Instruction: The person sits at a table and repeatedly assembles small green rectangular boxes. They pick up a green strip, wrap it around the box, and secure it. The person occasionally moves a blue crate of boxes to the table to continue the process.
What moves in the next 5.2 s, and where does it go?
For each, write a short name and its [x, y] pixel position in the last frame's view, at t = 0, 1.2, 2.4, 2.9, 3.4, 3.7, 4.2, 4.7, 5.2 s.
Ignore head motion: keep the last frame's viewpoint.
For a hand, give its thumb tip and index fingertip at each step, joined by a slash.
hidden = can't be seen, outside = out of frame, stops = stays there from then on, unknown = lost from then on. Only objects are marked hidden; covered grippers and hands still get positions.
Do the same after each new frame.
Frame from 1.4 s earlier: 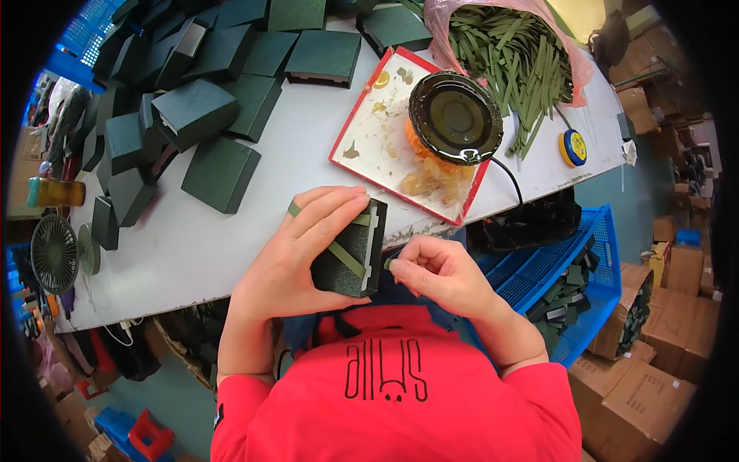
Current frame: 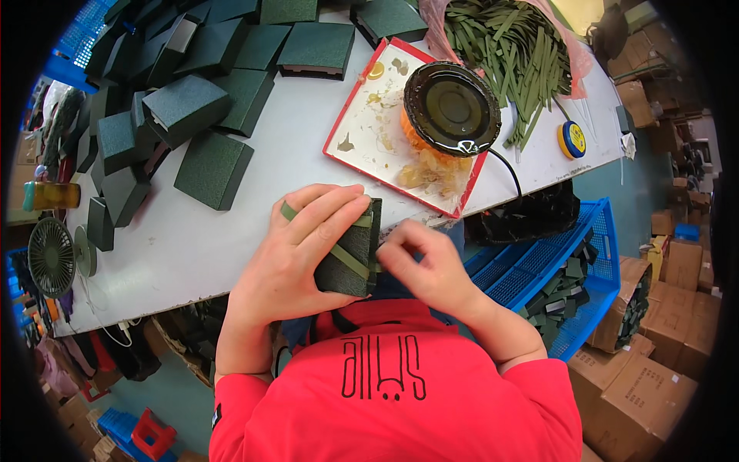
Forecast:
dark green box with ribbon handle: [350, 248] [344, 231] [333, 244] [350, 246] [349, 247] [357, 260] stops
olive green ribbon strip: [379, 267] [382, 247] [426, 237] [433, 228] [425, 256] [408, 289] [408, 274] [398, 268] [407, 269]
left hand: [351, 283]/[365, 202] [350, 265]/[345, 183] [331, 284]/[322, 199] [350, 286]/[346, 203] [355, 288]/[353, 195] [362, 298]/[368, 204] [357, 300]/[385, 224] [358, 294]/[374, 211] [355, 296]/[379, 215]
right hand: [381, 251]/[392, 254] [442, 218]/[439, 228] [476, 178]/[460, 179] [468, 158]/[461, 173] [440, 213]/[438, 222] [392, 234]/[395, 240] [384, 238]/[396, 248] [404, 215]/[389, 232] [397, 232]/[404, 221]

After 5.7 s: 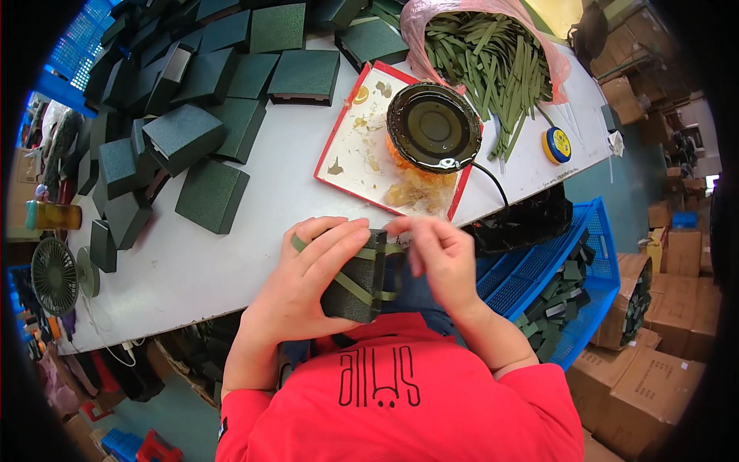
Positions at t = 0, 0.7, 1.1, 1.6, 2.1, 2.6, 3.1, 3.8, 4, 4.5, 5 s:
dark green box with ribbon handle: [356, 277] [354, 275] [227, 286] [152, 315] [144, 312] [151, 321] stops
dark green box: [211, 196] [211, 196] [211, 196] [211, 196] [211, 196] [221, 196] [247, 207] [325, 272] [377, 348] [387, 333] [297, 239]
olive green ribbon strip: [400, 275] [405, 270] [305, 257] [148, 249] [156, 258] stops
olive green ribbon strip: hidden hidden hidden hidden hidden hidden [499, 163] [472, 222] [412, 271] [402, 267] [453, 230]
left hand: [355, 310]/[370, 235] [353, 308]/[366, 236] [271, 317]/[230, 243] [165, 318]/[132, 294] [158, 283]/[137, 263] [230, 228]/[194, 187] [259, 239]/[227, 179] [326, 326]/[317, 225] [345, 403]/[407, 292] [360, 389]/[405, 281] [299, 276]/[287, 201]
right hand: [412, 225]/[398, 232] [404, 231]/[398, 239] [476, 196]/[477, 191] [522, 170]/[512, 166] [496, 161]/[499, 151] [497, 167]/[500, 161] [511, 172]/[510, 159] [493, 239]/[489, 242] [421, 269]/[418, 270] [411, 267]/[396, 267] [463, 184]/[452, 187]

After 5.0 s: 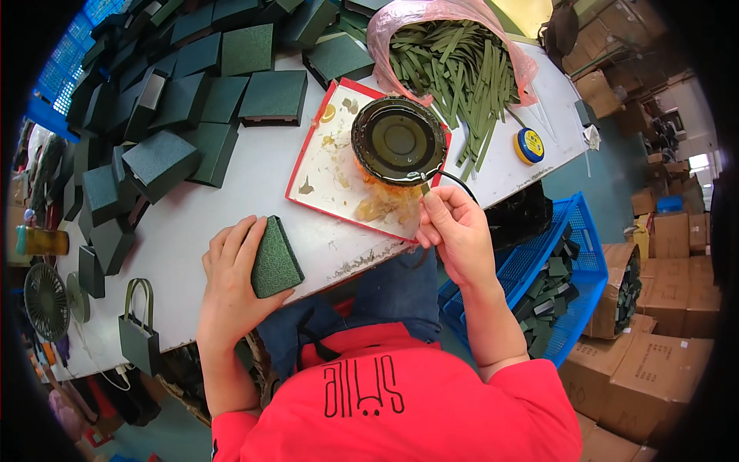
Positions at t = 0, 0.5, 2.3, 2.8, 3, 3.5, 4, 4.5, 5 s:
dark green box: [273, 259] [277, 260] [301, 273] [291, 286] [280, 286] [299, 287] [305, 288] [316, 300] [317, 306]
olive green ribbon strip: [425, 240] [419, 232] [369, 278] [389, 266] [394, 255] [400, 261] [398, 262] [380, 328] [380, 332]
left hand: [279, 294]/[262, 222] [283, 295]/[264, 224] [311, 303]/[292, 225] [300, 320]/[280, 241] [295, 320]/[267, 243] [307, 322]/[289, 243] [311, 324]/[294, 243] [321, 335]/[311, 240] [322, 340]/[317, 249]
right hand: [431, 194]/[422, 198] [422, 184]/[422, 195] [379, 290]/[369, 276] [440, 231]/[423, 213] [453, 218]/[435, 201] [431, 193]/[419, 201] [424, 185]/[419, 201] [368, 272]/[370, 281] [352, 283]/[371, 291]

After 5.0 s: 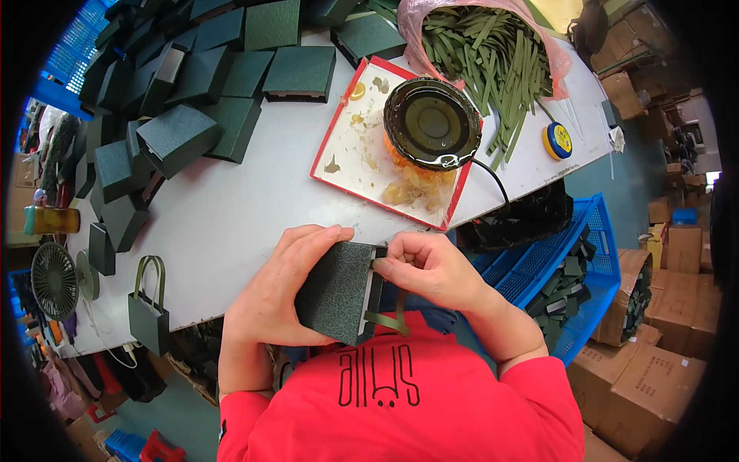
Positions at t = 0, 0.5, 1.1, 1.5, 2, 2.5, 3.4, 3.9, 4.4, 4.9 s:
dark green box: [339, 291] [343, 289] [347, 291] [254, 234] [240, 221] [216, 227] [267, 236] [287, 242] [322, 257] [334, 266]
olive green ribbon strip: [402, 321] [400, 307] [395, 306] [320, 189] [255, 139] [259, 168] [271, 231] [277, 241] [313, 243] [329, 254]
olive green ribbon strip: hidden hidden hidden hidden [497, 144] [484, 212] [447, 205] [422, 227] [351, 286] [361, 290]
left hand: [341, 327]/[343, 231] [339, 318]/[349, 239] [338, 318]/[355, 245] [267, 264]/[236, 195] [211, 221]/[205, 206] [227, 247]/[210, 266] [280, 270]/[259, 204] [311, 281]/[283, 209] [339, 303]/[332, 219] [348, 311]/[346, 233]
right hand: [376, 269]/[395, 278] [382, 259]/[387, 276] [381, 256]/[380, 266] [515, 168]/[515, 163] [504, 167]/[503, 161] [497, 200]/[489, 194] [452, 169]/[446, 183] [428, 226]/[427, 233] [350, 286]/[362, 292] [352, 292]/[365, 300]

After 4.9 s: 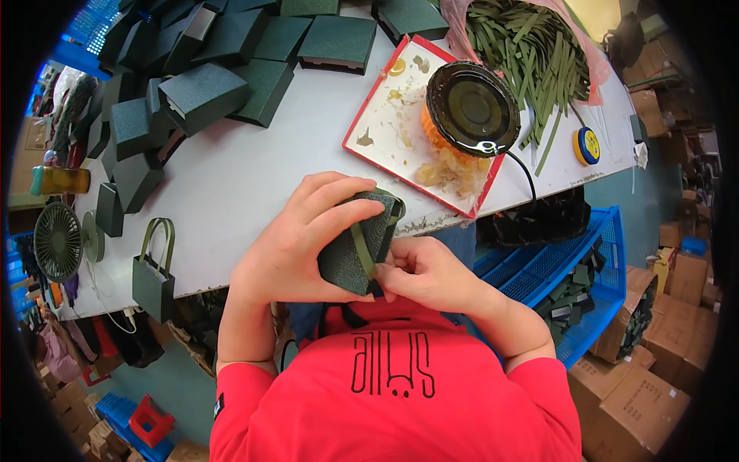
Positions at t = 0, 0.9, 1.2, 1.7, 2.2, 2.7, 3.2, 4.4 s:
dark green box: [359, 241] [340, 219] [339, 229] [303, 231] [331, 231] [339, 234] [349, 247] [350, 250]
olive green ribbon strip: [356, 229] [326, 207] [323, 220] [284, 217] [314, 219] [323, 222] [337, 226] [337, 227]
olive green ribbon strip: [382, 270] [391, 245] [421, 238] [423, 229] [430, 228] [435, 233] [418, 274] [422, 260]
left hand: [367, 290]/[377, 208] [366, 272]/[348, 176] [358, 280]/[344, 191] [324, 276]/[303, 195] [346, 281]/[335, 197] [352, 285]/[345, 198] [365, 298]/[362, 201] [362, 302]/[363, 201]
right hand: [373, 271]/[385, 281] [383, 284]/[376, 295] [451, 228]/[432, 204] [501, 198]/[485, 189] [492, 170]/[479, 173] [487, 159]/[479, 172] [432, 230]/[428, 235] [426, 201]/[409, 211]

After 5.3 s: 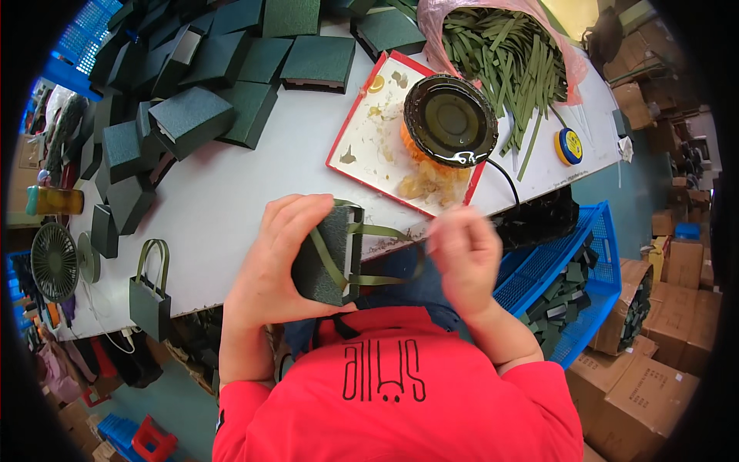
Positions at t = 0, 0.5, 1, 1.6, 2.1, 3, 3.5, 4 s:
dark green box with ribbon handle: [150, 308] [150, 308] [130, 323] hidden hidden hidden hidden hidden
dark green box: [328, 254] [235, 227] [193, 245] hidden hidden hidden hidden hidden
dark green box: [131, 203] [131, 203] [131, 203] [131, 203] [138, 186] [260, 219] [268, 217] [285, 214]
olive green ribbon strip: [158, 240] [158, 240] [137, 257] hidden hidden hidden hidden hidden
olive green ribbon strip: [314, 233] [226, 226] [190, 234] hidden hidden hidden hidden hidden
olive green ribbon strip: [419, 259] [314, 181] [212, 175] hidden hidden hidden hidden hidden
olive green ribbon strip: [530, 146] [530, 146] [530, 146] [530, 146] [549, 177] [490, 179] [477, 194] [509, 176]
left hand: [349, 299]/[335, 205] [260, 254]/[230, 195] [219, 250]/[178, 224] [155, 300]/[129, 289] [154, 194]/[119, 169] [264, 255]/[260, 207] [284, 243]/[257, 177] [300, 244]/[275, 176]
right hand: [439, 229]/[435, 236] [547, 166]/[552, 172] [540, 176]/[538, 170] [586, 183]/[582, 177] [543, 187]/[538, 184] [493, 173]/[489, 176] [483, 161]/[483, 171] [503, 181]/[504, 186]

